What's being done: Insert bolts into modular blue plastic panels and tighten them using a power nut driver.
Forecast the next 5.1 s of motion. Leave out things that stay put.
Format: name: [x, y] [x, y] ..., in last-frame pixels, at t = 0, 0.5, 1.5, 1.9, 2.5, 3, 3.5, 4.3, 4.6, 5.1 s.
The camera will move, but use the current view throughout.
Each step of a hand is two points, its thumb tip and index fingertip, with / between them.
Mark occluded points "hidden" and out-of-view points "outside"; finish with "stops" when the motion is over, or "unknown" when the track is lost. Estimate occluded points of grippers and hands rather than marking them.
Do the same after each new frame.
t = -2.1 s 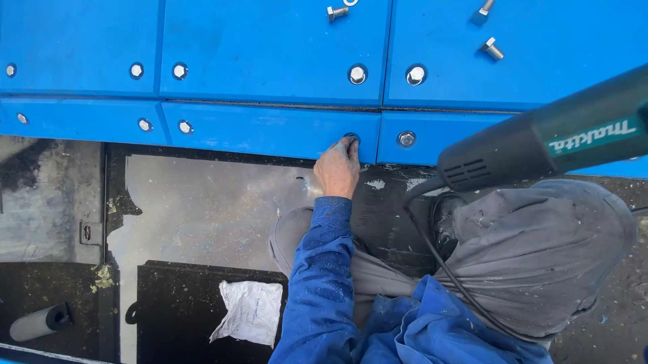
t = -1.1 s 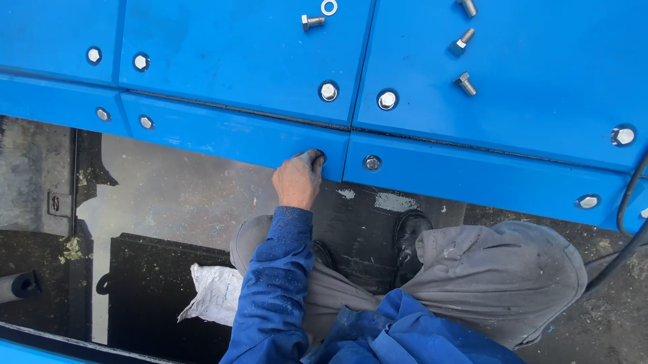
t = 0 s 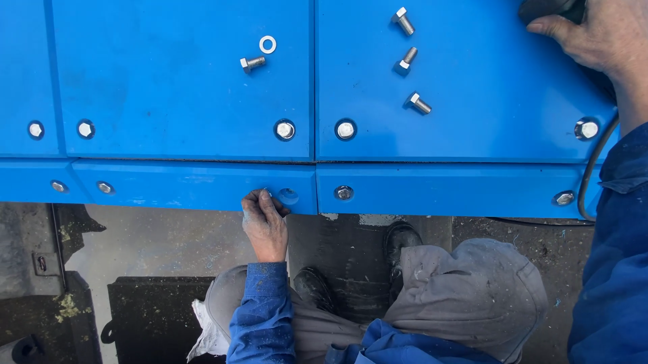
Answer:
silver flat washer: [267, 44] [267, 44] [239, 211] [249, 221] [241, 214] [241, 218] [234, 215] [301, 209] [314, 207] [320, 196]
silver hex bolt: [252, 64] [252, 64] [252, 64] [267, 63] [284, 61] [224, 224] [229, 216] [300, 210] [312, 209] [318, 199]
left hand: [266, 192]/[267, 195] [262, 181]/[274, 195] [248, 210]/[256, 190] [254, 210]/[260, 202] [246, 205]/[250, 193] [244, 201]/[251, 188] [237, 203]/[243, 192] [305, 199]/[307, 184] [327, 200]/[315, 193] [334, 194]/[315, 186]
right hand: [539, 35]/[559, 9] [445, 10]/outside [256, 187]/[254, 178] [274, 89]/[253, 73] [303, 64]/[295, 55] [243, 208]/[235, 195] [244, 211]/[234, 189] [311, 204]/[308, 188] [336, 181]/[327, 159] [352, 194]/[330, 149]

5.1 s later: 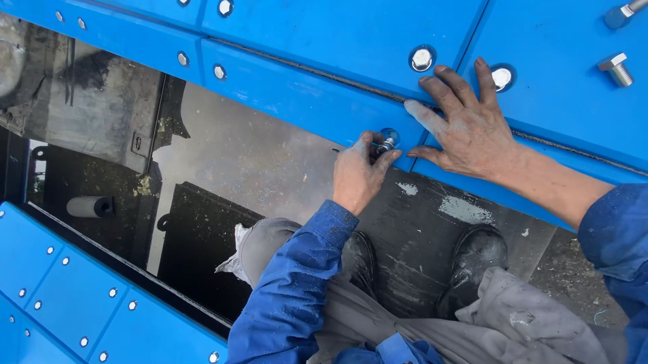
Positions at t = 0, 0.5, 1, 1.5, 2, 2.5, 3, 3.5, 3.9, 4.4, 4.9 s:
silver hex bolt: [384, 147] [390, 144] [390, 139] [395, 136] [395, 136] [391, 138] [390, 140] [389, 139] [392, 139] [396, 139] [394, 134]
left hand: [398, 153]/[380, 141] [400, 156]/[384, 142] [397, 153]/[385, 138] [395, 150]/[385, 137] [398, 150]/[389, 135] [401, 147]/[384, 142] [402, 146]/[385, 139] [404, 143]/[379, 143] [395, 153]/[394, 135] [395, 149]/[389, 138] [396, 148]/[386, 135]
right hand: [414, 161]/[411, 106] [408, 173]/[411, 114] [406, 181]/[409, 115] [407, 187]/[415, 114] [405, 187]/[418, 115] [407, 186]/[416, 114] [411, 183]/[412, 112] [410, 182]/[413, 110] [412, 183]/[413, 112] [411, 184]/[412, 113] [411, 184]/[401, 123]

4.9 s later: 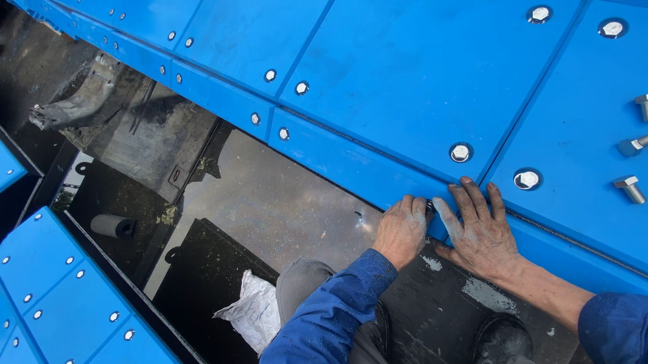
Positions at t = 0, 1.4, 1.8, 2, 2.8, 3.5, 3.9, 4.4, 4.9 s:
left hand: [427, 219]/[418, 206] [424, 220]/[423, 204] [427, 221]/[429, 203] [425, 223]/[430, 203] [431, 218]/[426, 202] [431, 217]/[425, 203] [427, 215]/[416, 203] [436, 257]/[449, 194] [443, 262]/[462, 200]
right hand: [436, 256]/[435, 198] [429, 254]/[432, 206] [433, 254]/[433, 205] [437, 254]/[436, 205] [435, 253]/[434, 206] [433, 254]/[433, 206] [440, 255]/[469, 198] [437, 259]/[471, 200] [465, 280]/[501, 219]

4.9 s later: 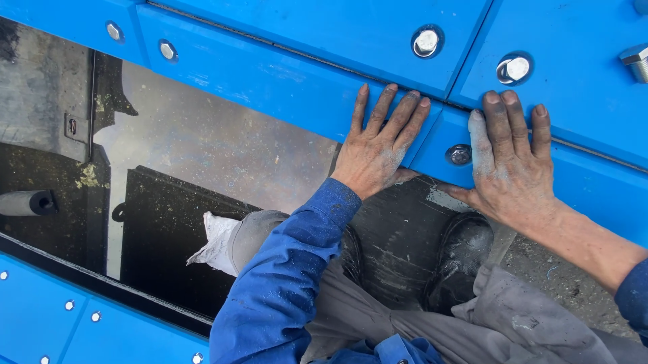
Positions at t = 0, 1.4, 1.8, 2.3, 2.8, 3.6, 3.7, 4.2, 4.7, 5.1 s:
left hand: [413, 181]/[428, 104] [401, 141]/[385, 132] [396, 138]/[385, 128] [197, 75]/[197, 84] [195, 67]/[202, 75] [192, 65]/[194, 80] [194, 65]/[195, 80] [192, 66]/[204, 90] [205, 59]/[211, 69] [404, 122]/[395, 47]
right hand: [439, 194]/[474, 117] [440, 193]/[465, 123] [452, 187]/[474, 119] [446, 191]/[473, 127] [455, 194]/[473, 131] [459, 179]/[485, 127] [462, 178]/[491, 126] [472, 161]/[487, 124] [471, 152]/[500, 109] [472, 137]/[508, 90]

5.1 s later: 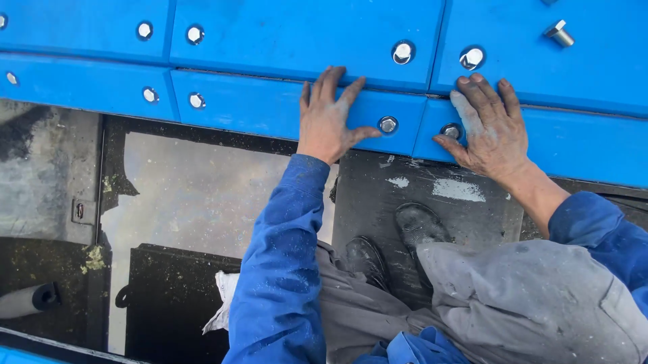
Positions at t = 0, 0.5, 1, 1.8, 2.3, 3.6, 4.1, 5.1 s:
silver hex bolt: [388, 124] hidden hidden [392, 131] [389, 128] hidden [452, 89] [452, 89]
bunch of three silver hex bolts: [559, 33] [559, 33] [559, 33] [559, 33] [559, 33] [559, 33] [559, 33] [427, 82]
left hand: [375, 137]/[355, 76] [413, 177]/[410, 104] [400, 177]/[406, 106] [384, 176]/[383, 106] [394, 177]/[384, 106] [402, 174]/[383, 108] [404, 171]/[378, 103] [370, 68]/[396, 53]
right hand: [436, 140]/[455, 96] [440, 124]/[469, 87] [415, 143]/[427, 117] [384, 149]/[392, 139] [385, 148]/[393, 135] [397, 145]/[396, 133] [519, 60]/[557, 23] [395, 111]/[401, 92]

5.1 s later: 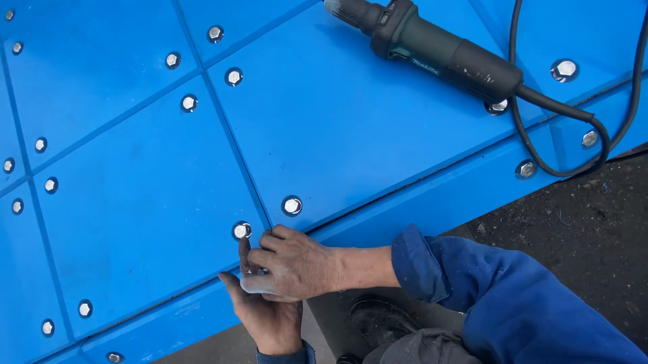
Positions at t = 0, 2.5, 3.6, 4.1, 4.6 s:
Makita corded power tool: [430, 48] [419, 232] hidden hidden hidden
bunch of three silver hex bolts: [259, 273] [201, 297] outside outside outside
left hand: [220, 278]/[245, 240] [191, 273]/[194, 273] outside outside outside
right hand: [258, 294]/[251, 283] [388, 246]/[387, 154] unknown

